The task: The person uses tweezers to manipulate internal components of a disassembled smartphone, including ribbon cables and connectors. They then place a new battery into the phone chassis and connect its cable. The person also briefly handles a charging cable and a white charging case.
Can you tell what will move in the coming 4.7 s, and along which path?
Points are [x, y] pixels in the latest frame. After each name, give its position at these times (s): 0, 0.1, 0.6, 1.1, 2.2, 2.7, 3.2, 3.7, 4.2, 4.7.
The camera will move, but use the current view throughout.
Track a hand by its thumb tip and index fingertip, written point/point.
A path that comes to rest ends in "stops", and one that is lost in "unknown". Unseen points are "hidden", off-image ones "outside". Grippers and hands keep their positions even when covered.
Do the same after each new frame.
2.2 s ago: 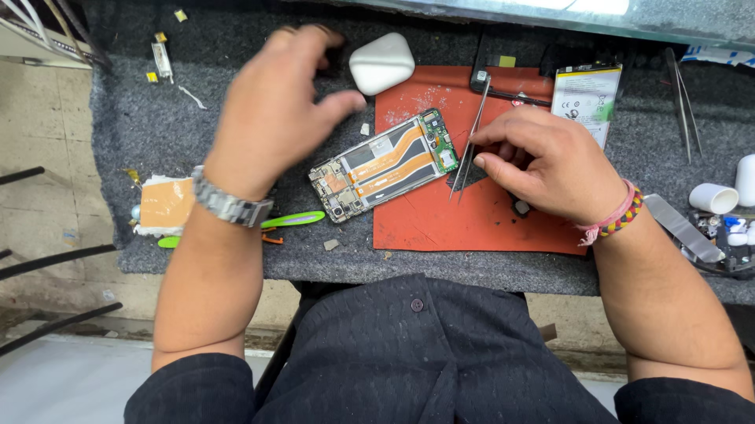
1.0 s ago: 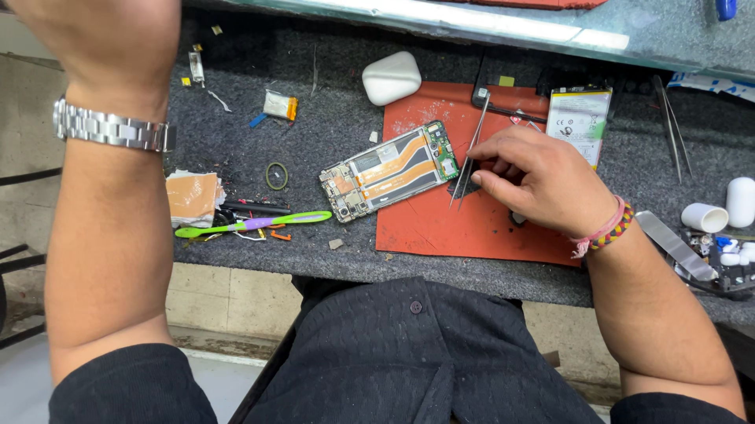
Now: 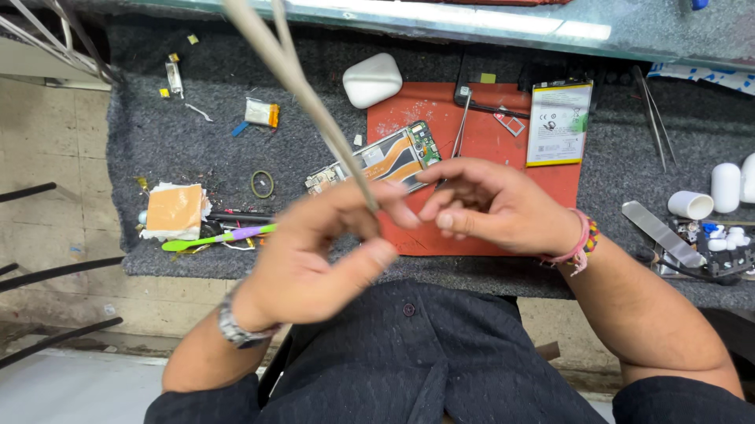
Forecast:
white earbud charging case: [372, 80] [372, 80] [372, 80] [389, 91] [426, 113] [431, 125] [429, 120] [293, 33] hidden hidden
off-white charging cable: [321, 118] [347, 123] [421, 195] [404, 169] [414, 189] [407, 192] [417, 192] [371, 162] [229, 141] [255, 125]
left hand: [384, 249]/[397, 192] [415, 278]/[438, 229] [415, 191]/[453, 166] [401, 124]/[387, 56] [408, 120]/[427, 82] [428, 154]/[434, 90] [432, 165]/[425, 83] [316, 72]/[273, 12] outside outside/[140, 19]
right hand: [447, 219]/[420, 178] [448, 218]/[413, 174] [476, 175]/[449, 125] [466, 168]/[434, 154] [473, 171]/[454, 198] [471, 174]/[452, 199] [461, 177]/[435, 193] [448, 188]/[432, 189] [468, 165]/[471, 154] [457, 178]/[457, 149]

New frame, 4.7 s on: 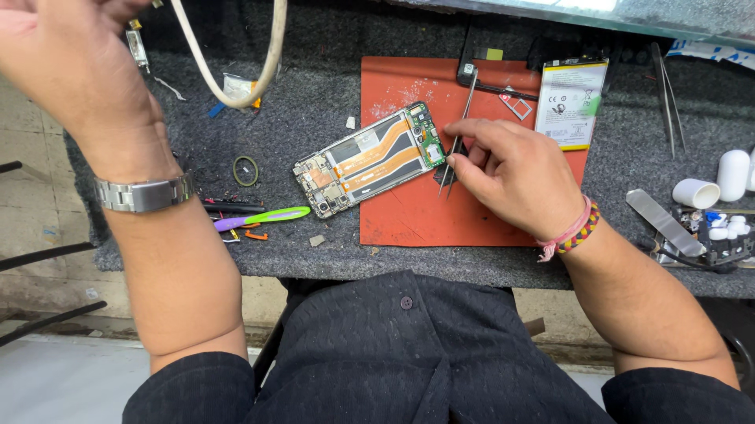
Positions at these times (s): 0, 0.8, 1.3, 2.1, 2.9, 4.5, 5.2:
metal tweezers: [461, 127] [533, 100] [529, 102] [504, 148] [509, 142] hidden hidden
opened smartphone chassis: [369, 159] [398, 155] [397, 151] [397, 168] [398, 167] [375, 164] [375, 164]
left hand: outside [421, 158]/[415, 112] [410, 177]/[407, 109] [416, 148]/[416, 129] [414, 142]/[417, 128] unknown
right hand: [455, 163]/[455, 131] [519, 114]/[537, 111] [509, 141]/[512, 110] [477, 150]/[502, 143] [476, 146]/[491, 136] [585, 72]/[544, 80] [749, 189]/[607, 163]

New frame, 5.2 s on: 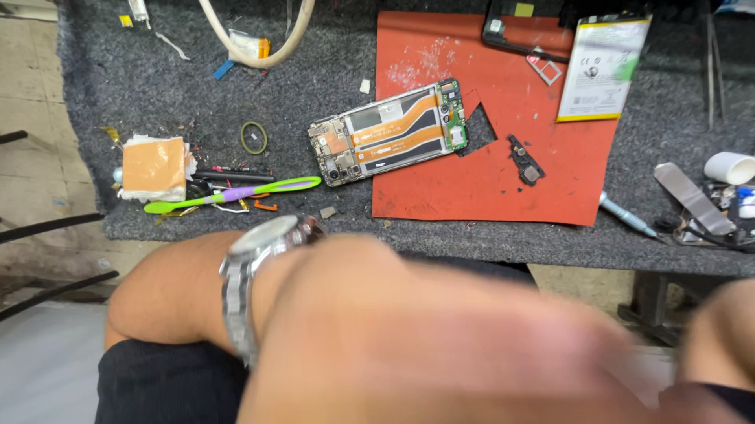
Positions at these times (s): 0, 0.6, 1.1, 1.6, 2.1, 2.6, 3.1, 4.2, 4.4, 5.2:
metal tweezers: hidden [571, 83] [582, 96] [602, 88] [545, 88] [501, 132] [524, 91] [510, 114] [512, 104] [495, 110]
opened smartphone chassis: [388, 132] [400, 139] [394, 132] [403, 135] [413, 141] stops
right hand: outside/[640, 134] [627, 23]/[546, 95] [535, 110]/[536, 109] [581, 83]/[548, 110] [511, 134]/[463, 100] [493, 167]/[452, 101] [496, 132]/[454, 104] [478, 142]/[461, 113] [481, 140]/[465, 114] [467, 146]/[472, 85]

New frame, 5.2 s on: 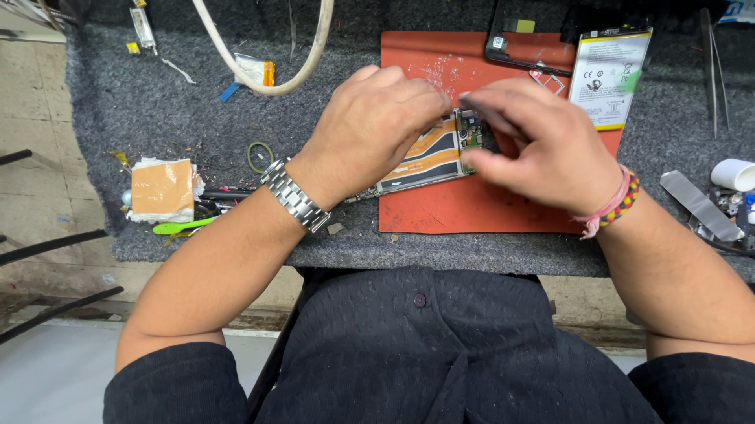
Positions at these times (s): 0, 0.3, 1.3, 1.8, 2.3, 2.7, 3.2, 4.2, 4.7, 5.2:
metal tweezers: [498, 121] [460, 141] [634, 63] [572, 90] [540, 109] [529, 110] [517, 128] [513, 126] [551, 78] [533, 99]
opened smartphone chassis: [415, 157] [413, 155] [494, 69] [410, 83] [415, 89] [420, 100] [423, 106] [428, 111] [425, 102] [447, 112]
left hand: [434, 124]/[444, 107] [436, 117]/[431, 98] [361, 92]/outside [431, 129]/[417, 26] [436, 150]/[433, 49] [446, 162]/[439, 45] [457, 176]/[443, 57] [461, 185]/[438, 52] [445, 171]/[455, 101] [406, 148]/[416, 44]
right hand: [471, 157]/[474, 98] [460, 186]/[453, 101] [532, 153]/[577, 42] [519, 123]/[520, 79] [508, 125]/[515, 100] [503, 128]/[512, 109] [500, 132]/[514, 126] [499, 134]/[511, 126] [511, 115]/[514, 103] [512, 132]/[486, 135]

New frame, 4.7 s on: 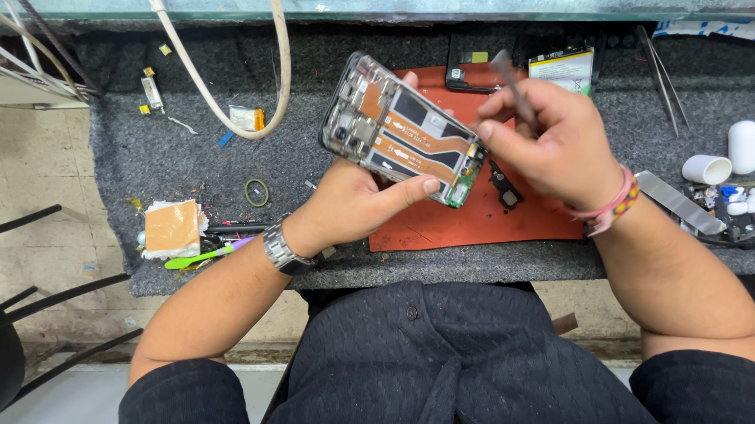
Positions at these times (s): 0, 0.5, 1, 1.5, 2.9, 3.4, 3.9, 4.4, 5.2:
off-white charging cable: [254, 135] [254, 135] [12, 35] outside hidden hidden hidden hidden hidden
metal tweezers: [519, 97] [505, 117] [496, 118] [493, 120] [499, 116] [507, 119] [513, 119] [512, 125] [504, 127]
opened smartphone chassis: [403, 130] [429, 136] [424, 134] [421, 136] [408, 111] [398, 107] [399, 108] [401, 113] [405, 110]
left hand: [430, 189]/[430, 126] [383, 172]/[387, 81] outside outside [410, 168]/[408, 95] [403, 159]/[393, 79] [400, 161]/[383, 82] [405, 176]/[382, 86] [414, 182]/[398, 96]
right hand: [487, 133]/[489, 122] [489, 149]/[468, 153] [481, 149]/[462, 153] [478, 151]/[461, 157] [477, 154]/[457, 141] [478, 162]/[463, 142] [494, 163]/[472, 150] [481, 174]/[471, 158] [479, 171]/[469, 157]

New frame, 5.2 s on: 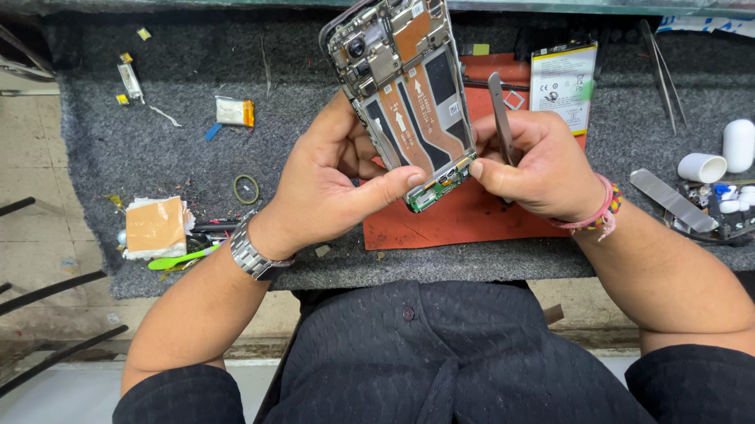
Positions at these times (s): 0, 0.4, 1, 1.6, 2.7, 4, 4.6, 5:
metal tweezers: [501, 122] [502, 127] [501, 127] [493, 130] [478, 124] [602, 43] [534, 76] [494, 152]
opened smartphone chassis: [401, 104] [399, 102] [400, 101] [397, 98] [399, 102] [453, 149] [447, 162] [420, 212]
left hand: [411, 179]/[395, 89] [406, 179]/[392, 82] [406, 182]/[396, 94] [402, 176]/[385, 71] [404, 165]/[374, 52] [399, 161]/[413, 145] [405, 181]/[423, 154] [428, 174]/[438, 169]
right hand: [475, 167]/[465, 153] [474, 168]/[463, 155] [475, 171]/[460, 157] [474, 169]/[457, 154] [473, 169]/[453, 159] [538, 85]/[545, 70] [504, 124]/[485, 114] [455, 194]/[451, 176]

